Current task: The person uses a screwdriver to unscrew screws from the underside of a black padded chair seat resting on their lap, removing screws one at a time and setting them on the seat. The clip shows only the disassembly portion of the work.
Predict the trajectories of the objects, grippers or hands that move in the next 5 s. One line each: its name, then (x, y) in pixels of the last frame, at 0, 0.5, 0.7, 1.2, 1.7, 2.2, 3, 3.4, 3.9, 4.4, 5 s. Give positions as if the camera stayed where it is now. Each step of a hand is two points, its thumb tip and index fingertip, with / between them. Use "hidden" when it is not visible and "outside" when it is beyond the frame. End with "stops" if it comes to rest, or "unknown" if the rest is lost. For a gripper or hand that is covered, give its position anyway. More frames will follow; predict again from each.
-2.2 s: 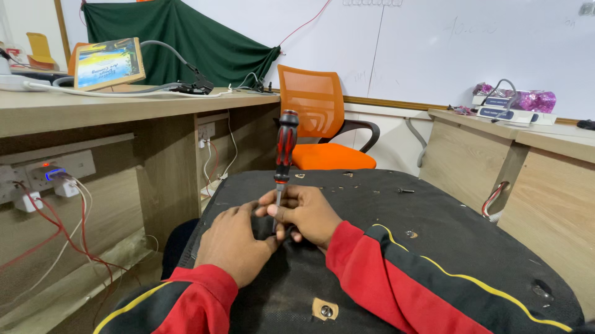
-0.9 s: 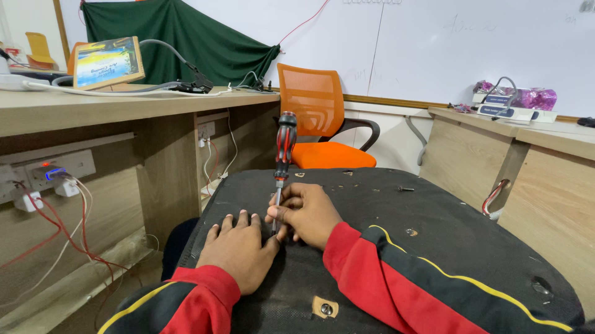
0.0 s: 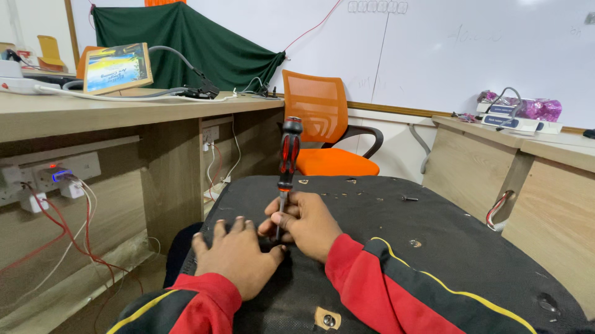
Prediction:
red and black screwdriver: (287, 171) (298, 174) (295, 170) (276, 173) (262, 172) (269, 173) (293, 169) (298, 167) (305, 167) (283, 163) (285, 162)
black padded chair seat: (366, 255) (368, 252) (370, 246) (361, 239) (347, 234) (346, 236) (343, 244) (341, 243) (348, 244) stops
left hand: (282, 249)/(245, 222) (240, 229)/(198, 236) (234, 228)/(207, 251) (232, 227)/(189, 246) (226, 221)/(211, 239) (228, 225)/(210, 232) (231, 222)/(211, 229) (221, 211)/(213, 229) (242, 215)/(224, 171) (283, 236)/(267, 222) (285, 239)/(270, 215)
right hand: (273, 215)/(268, 212) (282, 214)/(280, 211) (279, 215)/(277, 211) (271, 224)/(269, 219) (265, 223)/(263, 221) (265, 221)/(264, 219) (274, 215)/(276, 211) (275, 210)/(277, 208) (282, 211)/(283, 205) (279, 204)/(274, 199) (280, 200)/(280, 195)

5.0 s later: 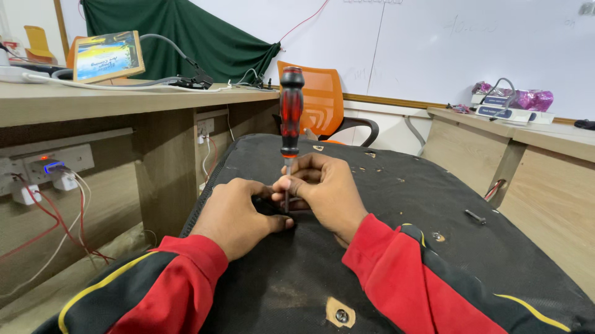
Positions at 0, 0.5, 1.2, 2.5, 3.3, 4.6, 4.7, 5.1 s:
red and black screwdriver: (290, 137) (288, 137) (302, 141) (300, 141) (293, 142) (297, 140) stops
left hand: (291, 223)/(274, 197) (287, 223)/(270, 203) (288, 223)/(269, 206) (288, 222)/(265, 206) (288, 224)/(272, 195) (290, 222)/(267, 206) stops
right hand: (285, 179)/(285, 174) (281, 178)/(288, 173) (290, 179)/(279, 180) (287, 191)/(274, 184) (282, 187)/(282, 186) (290, 181)/(277, 180) (291, 183)/(279, 181) (288, 182)/(281, 178)

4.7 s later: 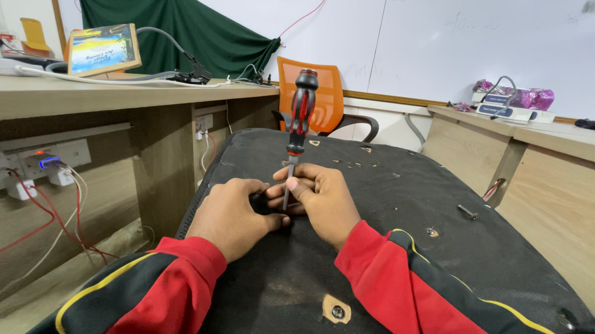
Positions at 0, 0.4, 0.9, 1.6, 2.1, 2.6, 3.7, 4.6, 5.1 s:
red and black screwdriver: (297, 137) (298, 137) (293, 137) (291, 136) (284, 137) (291, 138) stops
left hand: (288, 220)/(267, 202) (287, 220)/(268, 203) (288, 219)/(268, 202) (283, 221)/(266, 204) (288, 221)/(271, 202) (289, 220)/(275, 199) (286, 222)/(275, 202) (287, 219)/(272, 186) (285, 219)/(270, 197)

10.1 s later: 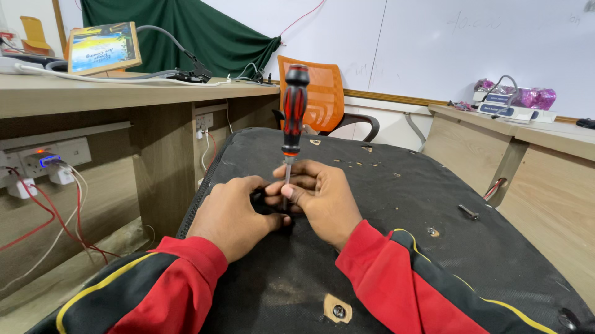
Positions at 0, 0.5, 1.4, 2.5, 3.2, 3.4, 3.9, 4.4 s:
red and black screwdriver: (292, 136) (295, 138) (296, 137) (309, 140) (315, 140) (312, 140) (289, 139) (294, 138)
left hand: (285, 221)/(266, 201) (289, 218)/(270, 198) (291, 218)/(271, 190) (281, 218)/(220, 169) (279, 212)/(237, 173) (273, 210)/(239, 176) (278, 214)/(241, 169) (276, 220)/(272, 190)
right hand: (284, 186)/(278, 175) (286, 187)/(280, 180) (283, 186)/(285, 179) (287, 186)/(287, 186) (291, 186)/(291, 185) (291, 189)/(291, 189) (278, 188)/(284, 188) (288, 178)/(282, 167)

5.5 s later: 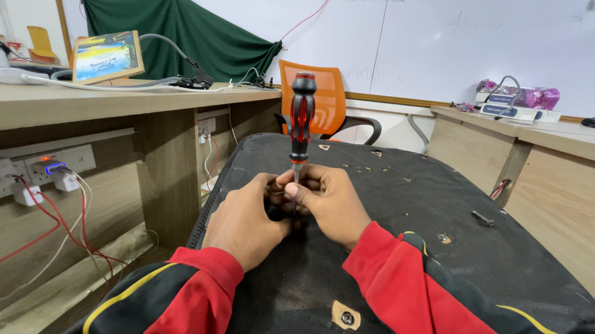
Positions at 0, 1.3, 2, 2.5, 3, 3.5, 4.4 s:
red and black screwdriver: (300, 145) (303, 145) (292, 144) (299, 144) (301, 146) (294, 144) (314, 147)
left hand: (296, 222)/(280, 183) (293, 221)/(272, 167) (294, 220)/(279, 177) (294, 221)/(269, 166) (296, 223)/(269, 167) (296, 220)/(272, 169) (296, 220)/(274, 172)

